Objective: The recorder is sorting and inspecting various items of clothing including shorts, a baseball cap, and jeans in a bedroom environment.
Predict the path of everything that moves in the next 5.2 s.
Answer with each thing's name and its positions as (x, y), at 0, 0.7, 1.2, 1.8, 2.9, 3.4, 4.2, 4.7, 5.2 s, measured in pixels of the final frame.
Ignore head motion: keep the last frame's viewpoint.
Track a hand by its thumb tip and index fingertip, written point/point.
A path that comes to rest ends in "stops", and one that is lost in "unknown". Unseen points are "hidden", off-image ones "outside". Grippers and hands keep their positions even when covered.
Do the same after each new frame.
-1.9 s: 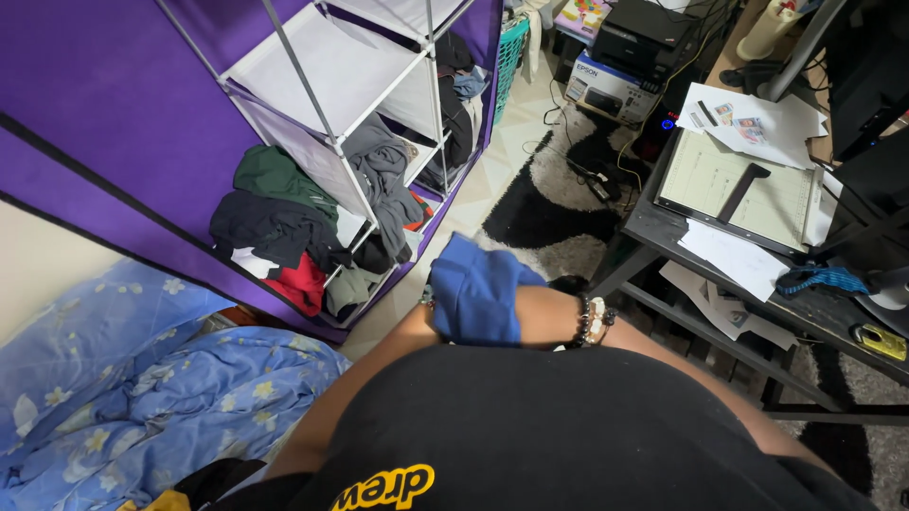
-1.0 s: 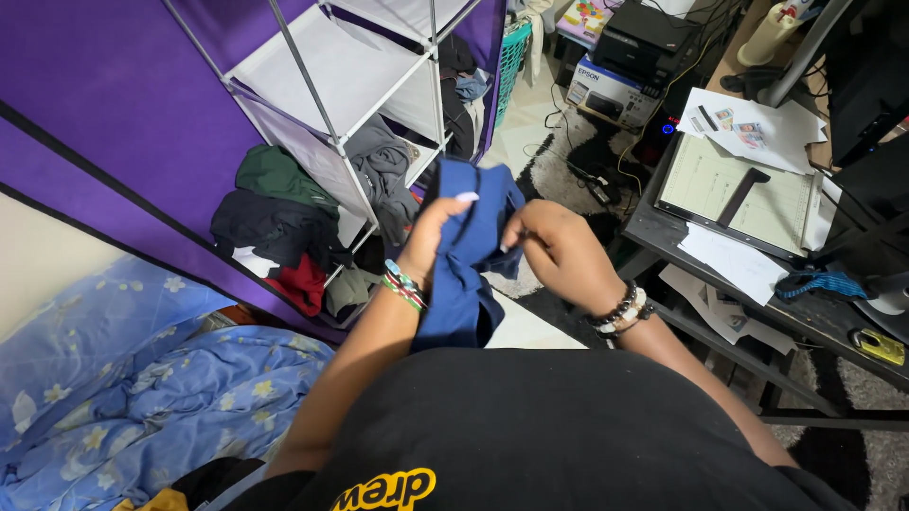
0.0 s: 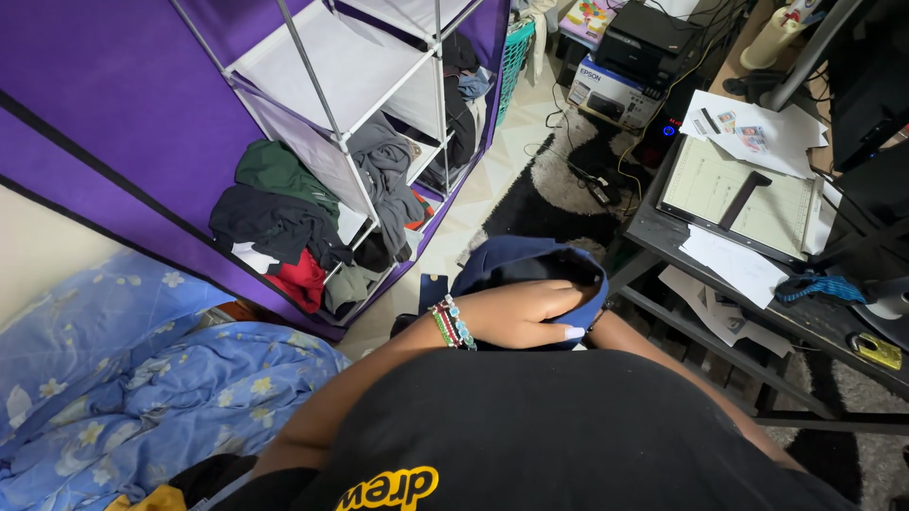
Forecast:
navy blue trousers: (523, 263) (539, 259) (510, 273) (501, 250) (529, 259) (530, 277) (534, 238) (512, 292) (493, 305)
left hand: (573, 332)/(581, 317) (508, 240)/(563, 306) (499, 241)/(505, 243) (517, 260)/(530, 253) (552, 317)/(567, 303) (565, 338)/(581, 317) (561, 346)/(569, 285) (477, 226)/(507, 235) (518, 218)/(510, 224)
right hand: (534, 292)/(527, 276) (528, 292)/(521, 273) (509, 312)/(501, 300) (514, 263)/(505, 241) (541, 242)/(534, 214) (542, 264)/(534, 235) (508, 256)/(503, 229) (527, 275)/(524, 262) (542, 262)/(532, 282)

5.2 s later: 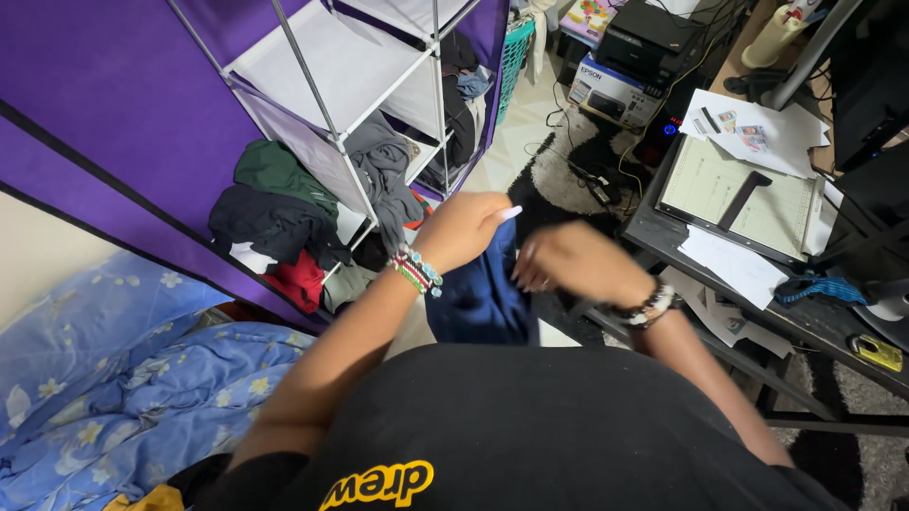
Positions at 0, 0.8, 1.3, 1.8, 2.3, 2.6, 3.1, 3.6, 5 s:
navy blue trousers: (483, 295) (421, 232) (448, 236) (512, 165) (526, 218) (545, 183) (500, 217) (562, 237) (662, 221)
left hand: (508, 207)/(500, 214) (359, 122)/(341, 121) (307, 200)/(294, 160) (351, 121)/(328, 90) (376, 197)/(393, 207) (448, 190)/(465, 207) (475, 118)/(506, 145) (484, 211)/(506, 202) (365, 210)/(392, 205)
right hand: (532, 252)/(523, 273) (575, 273)/(570, 243) (577, 204)/(589, 195) (681, 120)/(699, 96) (720, 137)/(705, 143) (730, 141)/(715, 128) (538, 248)/(544, 195) (641, 122)/(546, 118) (738, 94)/(697, 76)

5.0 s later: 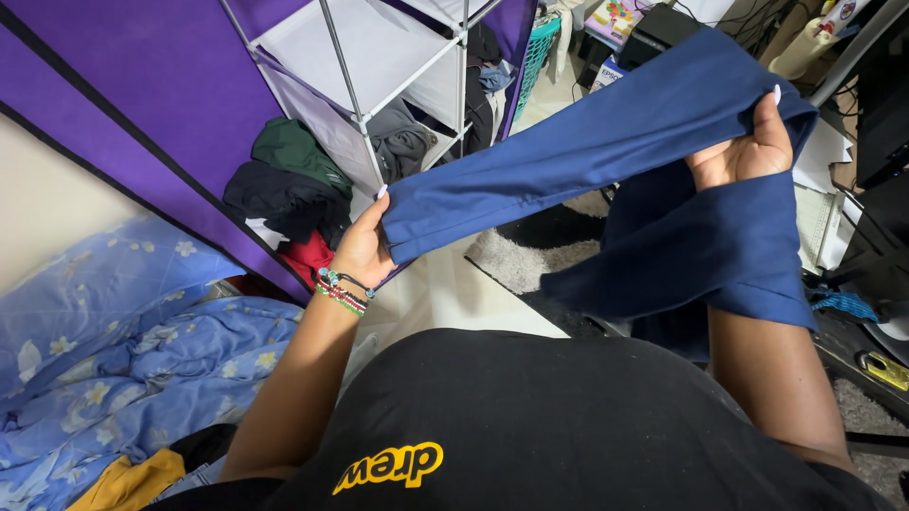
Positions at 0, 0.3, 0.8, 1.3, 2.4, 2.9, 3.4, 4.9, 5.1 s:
navy blue trousers: (689, 220) (686, 224) (626, 284) (601, 297) (573, 284) (579, 295) (571, 299) (568, 303) (582, 284)
left hand: (386, 195)/(413, 192) (405, 180)/(436, 176) (482, 181)/(493, 180) (499, 197)/(488, 204) (495, 251)/(501, 235) (501, 261)/(530, 247) (496, 219)/(496, 212) (505, 231)/(491, 216) (465, 206)/(458, 174)
right hand: (777, 92)/(734, 73) (747, 100)/(708, 77) (564, 188)/(602, 156) (532, 224)/(530, 218) (567, 214)/(570, 217) (553, 202)/(568, 210) (535, 211)/(528, 185) (535, 205)/(526, 201) (565, 170)/(557, 153)

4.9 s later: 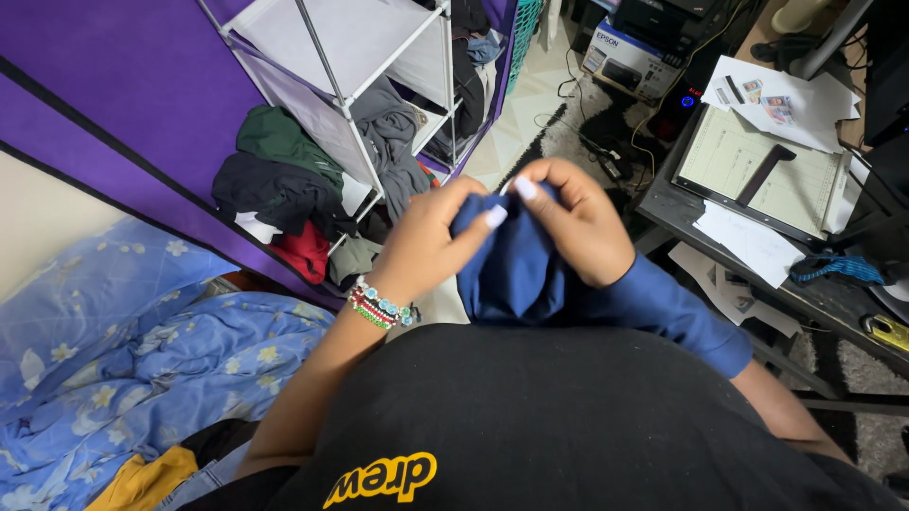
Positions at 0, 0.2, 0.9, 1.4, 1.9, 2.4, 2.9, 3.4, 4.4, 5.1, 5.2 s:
navy blue trousers: (561, 291) (575, 271) (629, 226) (586, 290) (572, 291) (563, 307) (556, 294) (569, 299) (587, 309) stops
left hand: (494, 218)/(479, 202) (452, 194)/(443, 160) (465, 279)/(461, 269) (487, 193)/(482, 168) (476, 198)/(458, 177) (495, 205)/(470, 179) (457, 186)/(441, 185) (487, 214)/(462, 204) (497, 211)/(480, 221) (499, 177)/(497, 198) (502, 173)/(508, 205)
right hand: (525, 190)/(516, 186) (555, 152)/(547, 134) (663, 30)/outside (515, 215)/(513, 173) (545, 203)/(540, 186) (517, 227)/(524, 192) (534, 197)/(554, 162) (519, 201)/(509, 216) (487, 226)/(484, 231) (509, 202)/(513, 215) (508, 204)/(513, 209)

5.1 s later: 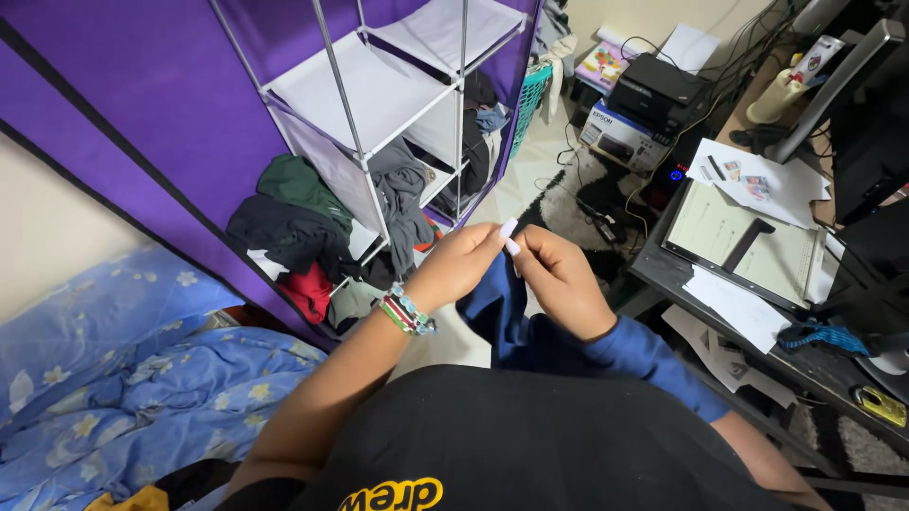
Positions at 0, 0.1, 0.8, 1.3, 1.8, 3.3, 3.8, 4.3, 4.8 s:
navy blue trousers: (582, 352) (582, 352) (588, 334) (586, 333) (583, 335) (604, 312) (603, 325) (616, 335) (614, 337)
left hand: (503, 228)/(501, 247) (506, 224)/(511, 254) (506, 200)/(502, 223) (493, 196)/(475, 209) (498, 207)/(488, 224) (335, 184)/(357, 201) (333, 188)/(353, 186) (335, 200)/(357, 207) (522, 264)/(530, 243)
right hand: (512, 251)/(515, 263) (511, 253)/(516, 257) (513, 228)/(522, 245) (503, 233)/(504, 250) (503, 229)/(500, 248) (589, 235)/(602, 261) (590, 255)/(597, 276) (562, 294)/(565, 299) (573, 248)/(547, 267)

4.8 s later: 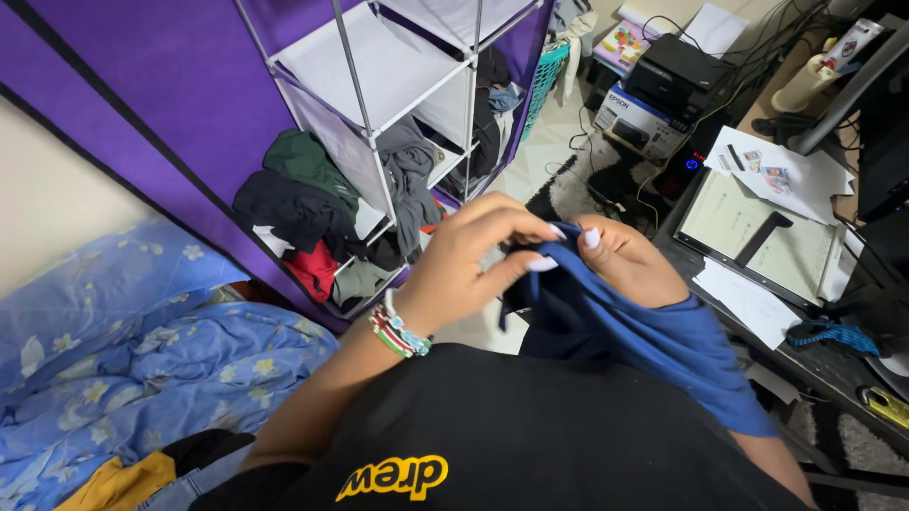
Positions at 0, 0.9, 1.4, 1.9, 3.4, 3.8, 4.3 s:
navy blue trousers: (625, 326) (623, 347) (624, 347) (623, 349) (611, 337) (604, 342) (591, 327)
left hand: (534, 249)/(544, 228) (541, 264)/(527, 253) (531, 250)/(531, 243) (531, 251)/(532, 254) (515, 252)/(506, 253) (515, 257)/(502, 263) (515, 244)/(497, 248)
right hand: (586, 235)/(558, 254) (563, 253)/(557, 279) (550, 264)/(550, 287) (553, 256)/(550, 279) (544, 267)/(544, 290) (547, 265)/(524, 266) (554, 260)/(532, 259)

